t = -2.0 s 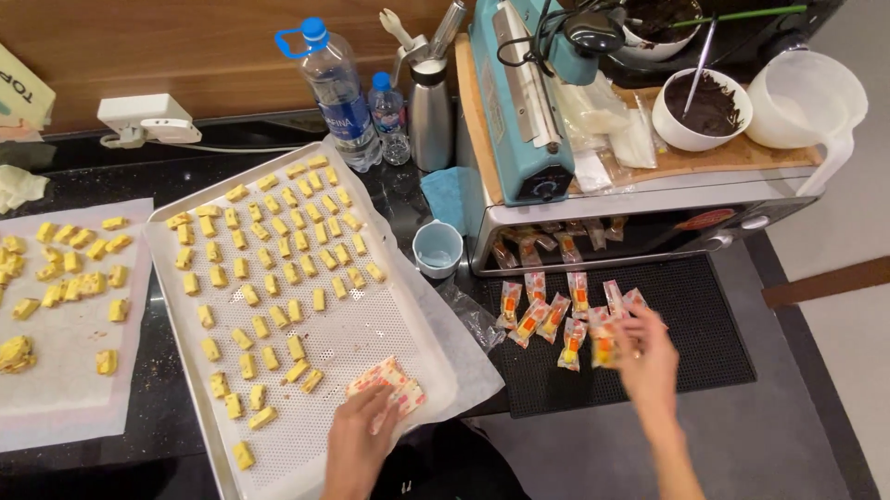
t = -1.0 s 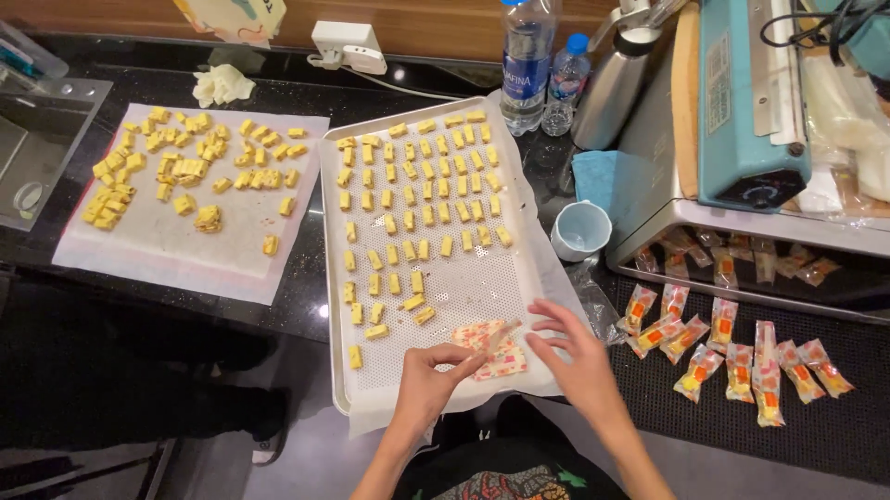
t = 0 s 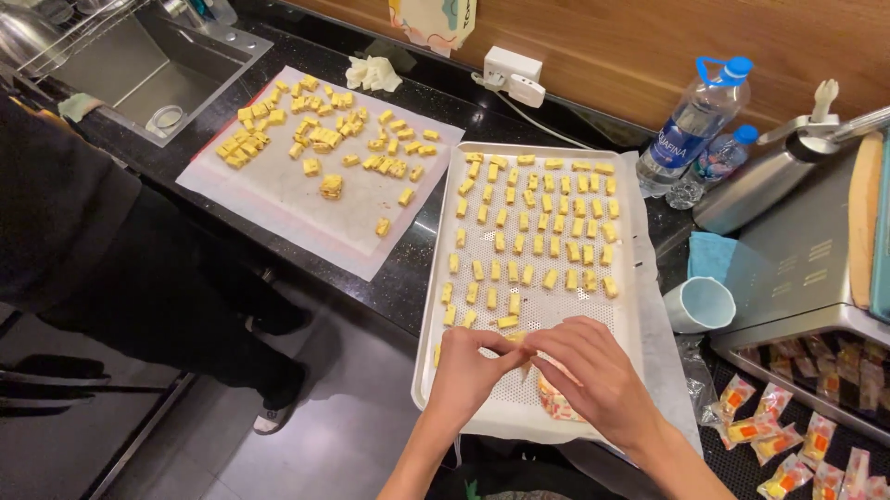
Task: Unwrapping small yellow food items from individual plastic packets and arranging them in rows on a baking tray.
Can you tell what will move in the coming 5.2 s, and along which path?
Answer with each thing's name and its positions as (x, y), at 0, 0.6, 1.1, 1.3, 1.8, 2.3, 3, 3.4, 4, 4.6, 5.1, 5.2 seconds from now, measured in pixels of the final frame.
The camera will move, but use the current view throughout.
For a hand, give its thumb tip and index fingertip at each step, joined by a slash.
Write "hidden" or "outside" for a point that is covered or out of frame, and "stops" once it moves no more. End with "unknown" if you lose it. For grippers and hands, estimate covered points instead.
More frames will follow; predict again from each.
printed plastic wrapper: (527, 361) (501, 348) (459, 348) (432, 357) (362, 363) (360, 368) (399, 371) (406, 395) (481, 356) (556, 378) (583, 387) (583, 385)
yellow candy piece: (438, 356) (438, 356) (438, 356) (438, 356) (438, 356) (441, 350) (449, 351) (428, 356) (516, 358) (579, 381) (593, 391) (596, 389)
left hand: (535, 347)/(530, 362) (489, 345)/(503, 338) (462, 351)/(453, 341) (431, 356)/(434, 356) (357, 370)/(364, 370) (356, 369)/(360, 370) (395, 373)/(399, 375) (404, 397)/(408, 400) (478, 356)/(480, 361) (555, 371)/(555, 383) (581, 379)/(582, 386) (580, 377)/(583, 383)
right hand: (536, 365)/(530, 342) (501, 354)/(495, 317) (458, 360)/(444, 314) (452, 359)/(429, 318) (416, 352)/(411, 334) (427, 358)/(443, 338) (440, 361)/(447, 349) (420, 367)/(427, 351) (525, 372)/(510, 353) (594, 386)/(574, 376) (606, 394)/(587, 383) (608, 387)/(589, 380)

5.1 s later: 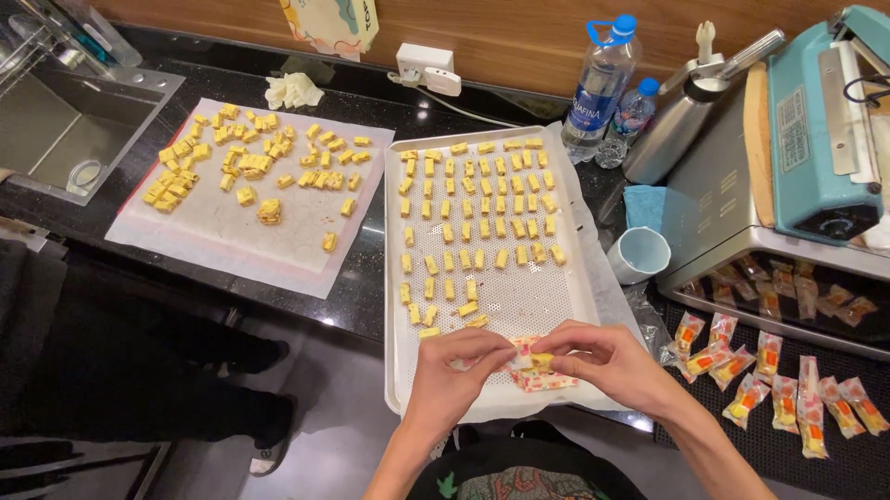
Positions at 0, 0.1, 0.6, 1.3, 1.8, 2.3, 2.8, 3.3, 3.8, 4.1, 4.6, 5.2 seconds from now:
printed plastic wrapper: (519, 358) (521, 357) (529, 344) (498, 344) (475, 332) (478, 334) (476, 325) (476, 312) (478, 289) (479, 297) (483, 293) (473, 280)
yellow candy piece: (542, 360) (544, 357) (546, 340) (528, 332) (494, 321) (498, 322) (494, 313) (493, 304) (505, 282) (506, 285) (503, 284) (485, 272)
left hand: (516, 351)/(518, 358) (517, 350)/(521, 355) (522, 340)/(525, 344) (520, 339)/(515, 330) (494, 329)/(481, 311) (500, 333)/(487, 315) (504, 321)/(490, 302) (510, 311)/(503, 290) (495, 296)/(489, 279) (501, 299)/(495, 278) (513, 298)/(495, 271) (504, 283)/(484, 253)
right hand: (548, 360)/(530, 354) (548, 353)/(531, 350) (554, 334)/(542, 325) (540, 319)/(526, 329) (549, 315)/(538, 295) (538, 316)/(522, 310) (530, 312)/(517, 302) (530, 292)/(514, 286) (550, 275)/(534, 267) (546, 278)/(530, 270) (539, 269)/(526, 259) (535, 250)/(516, 232)

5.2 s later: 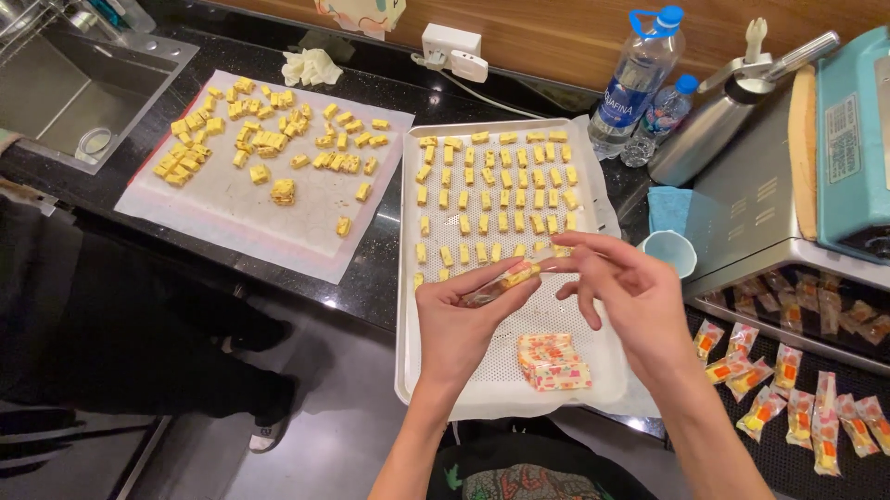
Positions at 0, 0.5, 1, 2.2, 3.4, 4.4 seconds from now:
printed plastic wrapper: (506, 282) (528, 292) (535, 310) (536, 314) (535, 307) (566, 318)
yellow candy piece: (520, 275) (533, 291) (542, 307) (536, 314) (536, 307) (557, 325)
left hand: (540, 287)/(518, 254) (542, 300)/(537, 279) (562, 319)/(554, 292) (560, 316)/(547, 294) (554, 317)/(539, 288) (582, 326)/(575, 289)
right hand: (576, 255)/(555, 235) (632, 251)/(602, 249) (594, 278)/(569, 272) (578, 283)/(574, 262) (568, 287)/(572, 257) (593, 316)/(605, 277)

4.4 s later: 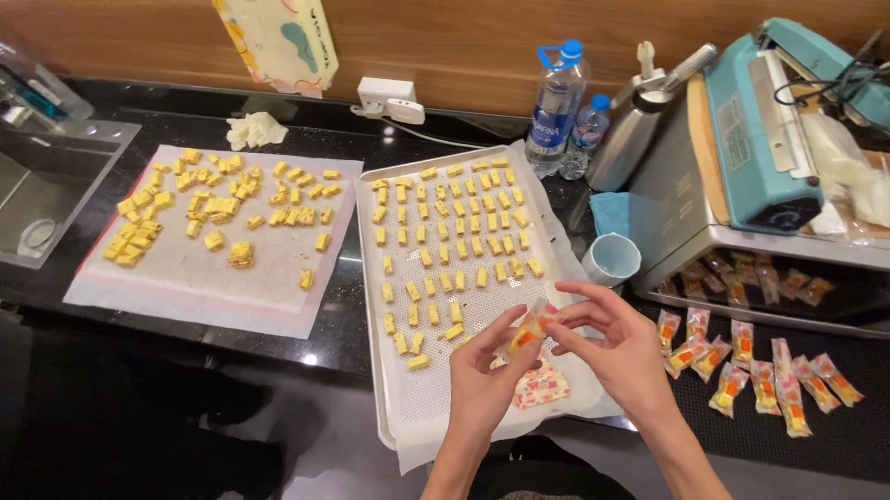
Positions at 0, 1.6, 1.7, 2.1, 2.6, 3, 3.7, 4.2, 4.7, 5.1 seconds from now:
printed plastic wrapper: (526, 333) (757, 363) stops
yellow candy piece: (519, 342) (751, 371) stops
printed plastic wrapper: hidden hidden hidden (547, 372) (549, 362) (521, 355) (473, 398) (477, 396) (453, 409) (440, 411)
right hand: (547, 328)/(553, 289) (627, 361)/(615, 347) (576, 377)/(571, 355) (562, 369)/(559, 363) (567, 364)/(562, 367) (523, 363)/(530, 398) (491, 392)/(465, 375) (465, 418)/(436, 366) (453, 425)/(425, 372) (454, 411)/(421, 373)

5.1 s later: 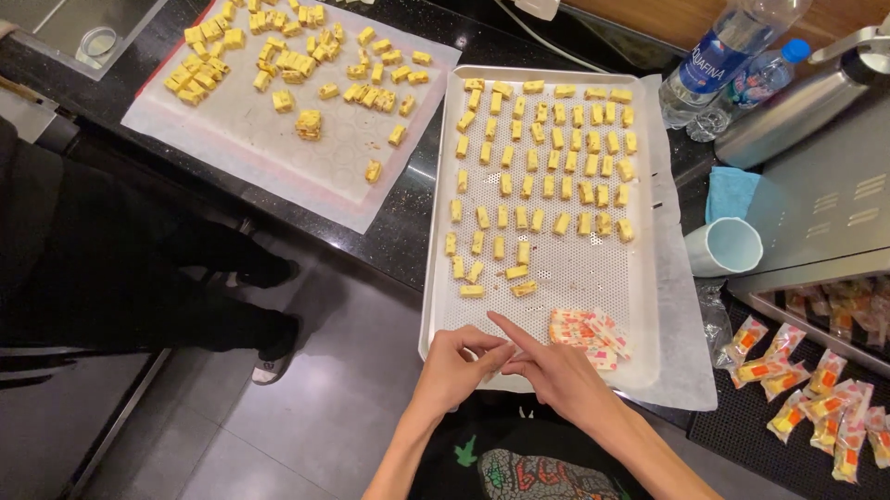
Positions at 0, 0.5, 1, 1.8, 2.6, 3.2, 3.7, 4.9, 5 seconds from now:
printed plastic wrapper: (506, 357) (462, 332) (435, 335) (457, 332) (593, 340) (612, 358) (595, 337) (594, 318) (594, 319)
yellow candy piece: (524, 289) (524, 289) (522, 288) (528, 304) (609, 337) (616, 345) (619, 334) (598, 303) (597, 303)
left hand: (512, 348)/(514, 350) (459, 332)/(463, 335) (432, 335)/(438, 335) (458, 332)/(462, 334) (582, 337)/(587, 345) (618, 347)/(621, 352) (643, 351)/(636, 344) (638, 321)/(616, 303) (639, 322)/(617, 302)
right hand: (518, 360)/(494, 313) (491, 338)/(478, 311) (531, 321)/(522, 288) (525, 313)/(527, 301) (629, 357)/(626, 340) (645, 370)/(643, 351) (644, 357)/(650, 341) (691, 318)/(658, 298) (687, 317)/(656, 296)

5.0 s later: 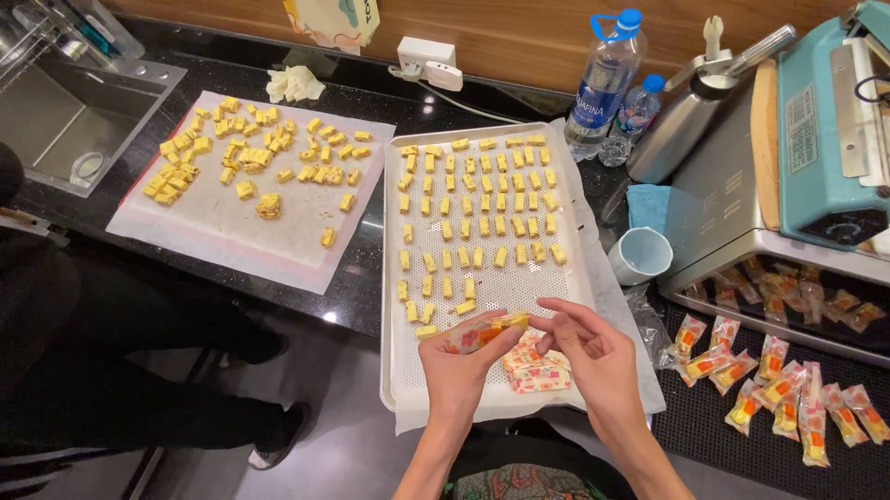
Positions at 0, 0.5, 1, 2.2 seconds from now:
printed plastic wrapper: (485, 332) (492, 326) (503, 320) (521, 309)
left hand: (518, 328)/(507, 314) (526, 328)/(514, 304) (521, 329)/(508, 308) (539, 314)/(536, 303)
right hand: (555, 317)/(537, 304) (532, 312)/(526, 293) (552, 311)/(550, 289) (602, 312)/(602, 290)

